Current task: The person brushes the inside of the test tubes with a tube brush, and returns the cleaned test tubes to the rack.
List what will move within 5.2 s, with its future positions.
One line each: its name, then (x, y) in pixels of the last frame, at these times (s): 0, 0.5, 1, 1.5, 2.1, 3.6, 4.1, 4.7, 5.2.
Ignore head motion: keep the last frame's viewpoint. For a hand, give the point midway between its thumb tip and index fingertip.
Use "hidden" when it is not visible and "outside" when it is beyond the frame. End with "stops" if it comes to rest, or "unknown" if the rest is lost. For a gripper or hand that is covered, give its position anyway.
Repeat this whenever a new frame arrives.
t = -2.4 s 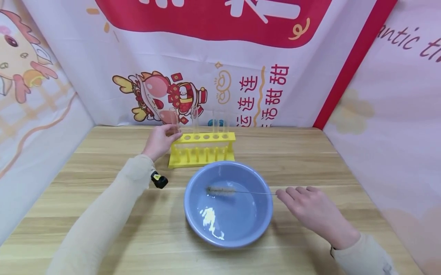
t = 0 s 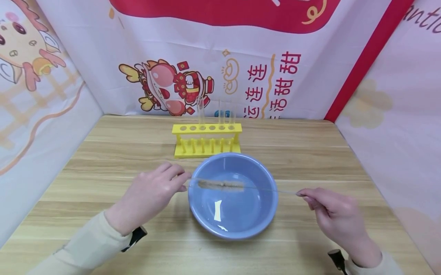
wire-handled tube brush: (247, 188) (233, 187) (220, 191) (221, 193) (220, 195) (222, 181) (228, 180) (236, 182) (238, 183)
clear glass test tube: (185, 181) (183, 181) (195, 186) (207, 189) (209, 191) (202, 177) (195, 175) (192, 174) (189, 175)
left hand: (185, 184) (187, 182) (202, 189) (214, 191) (214, 192) (204, 180) (199, 176) (195, 176) (191, 176)
right hand: (300, 196) (283, 199) (269, 202) (263, 205) (271, 202) (273, 191) (279, 193) (286, 196) (290, 197)

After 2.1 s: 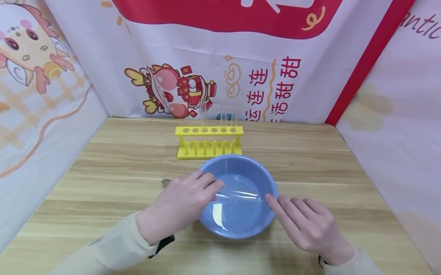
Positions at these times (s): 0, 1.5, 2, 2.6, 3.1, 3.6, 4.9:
wire-handled tube brush: (222, 193) (224, 181) (229, 180) (238, 182) (240, 184) (243, 185) (242, 189)
clear glass test tube: (211, 190) (204, 177) (198, 175) (194, 174) (191, 174) (192, 175) (193, 181)
left hand: (216, 191) (206, 180) (201, 176) (197, 176) (193, 176) (192, 177) (197, 183)
right hand: (270, 200) (273, 191) (279, 192) (286, 196) (290, 196) (293, 198) (293, 200)

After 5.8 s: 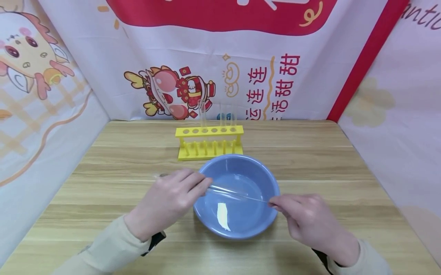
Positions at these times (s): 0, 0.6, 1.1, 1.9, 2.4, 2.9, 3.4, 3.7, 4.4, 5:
wire-handled tube brush: (219, 189) (217, 190) (213, 189) (218, 191) (226, 191) (231, 190) (238, 190) (242, 191) (246, 192) (248, 192)
clear glass test tube: (201, 186) (205, 186) (204, 185) (202, 187) (199, 185) (195, 183) (193, 182) stops
left hand: (204, 186) (209, 187) (206, 187) (203, 190) (201, 189) (198, 187) (195, 186) (194, 185) stops
right hand: (267, 206) (263, 202) (264, 193) (276, 191) (284, 194) (285, 196) (289, 202) (292, 202) (302, 204) (301, 202)

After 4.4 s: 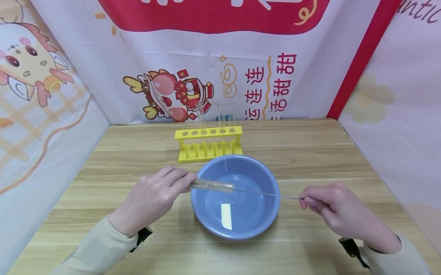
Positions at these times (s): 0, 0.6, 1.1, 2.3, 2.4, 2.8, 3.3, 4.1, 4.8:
wire-handled tube brush: (245, 192) (246, 192) (244, 189) (241, 195) (240, 195) (232, 195) (217, 198) (211, 192) (215, 197)
clear glass test tube: (189, 183) (189, 184) (185, 184) (185, 191) (185, 191) (189, 191) (197, 193) (203, 189) (206, 193)
left hand: (192, 185) (190, 187) (187, 185) (191, 191) (192, 191) (195, 192) (200, 194) (207, 191) (208, 195)
right hand: (300, 203) (299, 201) (305, 191) (303, 201) (302, 202) (294, 205) (272, 209) (263, 193) (268, 196)

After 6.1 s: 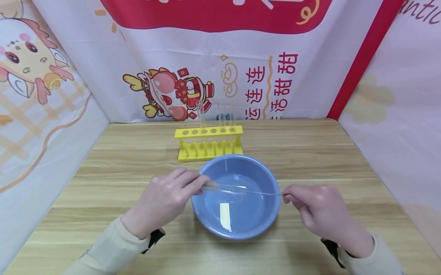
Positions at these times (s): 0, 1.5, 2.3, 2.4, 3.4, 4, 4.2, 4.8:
wire-handled tube brush: (231, 190) (246, 189) (247, 186) (248, 186) (289, 179) (285, 186) (284, 187) (285, 190)
clear glass test tube: (201, 184) (193, 181) (191, 180) (190, 180) (182, 177) (174, 154) (171, 127) (177, 112)
left hand: (203, 188) (193, 184) (191, 183) (191, 182) (187, 177) (188, 158) (174, 132) (175, 103)
right hand: (283, 196) (299, 199) (301, 196) (301, 195) (341, 193) (338, 199) stops

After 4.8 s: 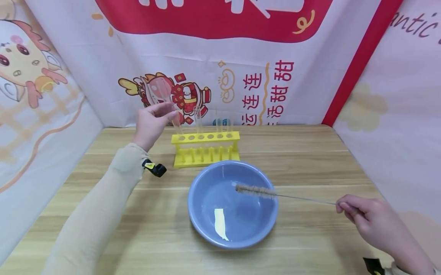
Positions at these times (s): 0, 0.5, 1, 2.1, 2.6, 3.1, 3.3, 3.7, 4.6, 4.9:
wire-handled tube brush: (283, 196) (281, 197) (280, 197) (275, 192) (261, 189) (248, 194) (246, 194) (249, 198) (276, 182) (275, 182)
clear glass test tube: (174, 117) (172, 118) (177, 130) stops
clear glass test tube: (200, 131) (200, 131) (200, 131) (200, 131) (200, 131) (199, 131) (199, 130) (197, 122) (196, 150) (185, 171)
left hand: (173, 108) (178, 118) (181, 128) (175, 128) (198, 126) (199, 131) (200, 131) (200, 128) (192, 156) (185, 177)
right hand: (336, 207) (332, 208) (330, 207) (324, 204) (299, 194) (289, 194) (282, 194) (288, 199) (324, 198) (325, 198)

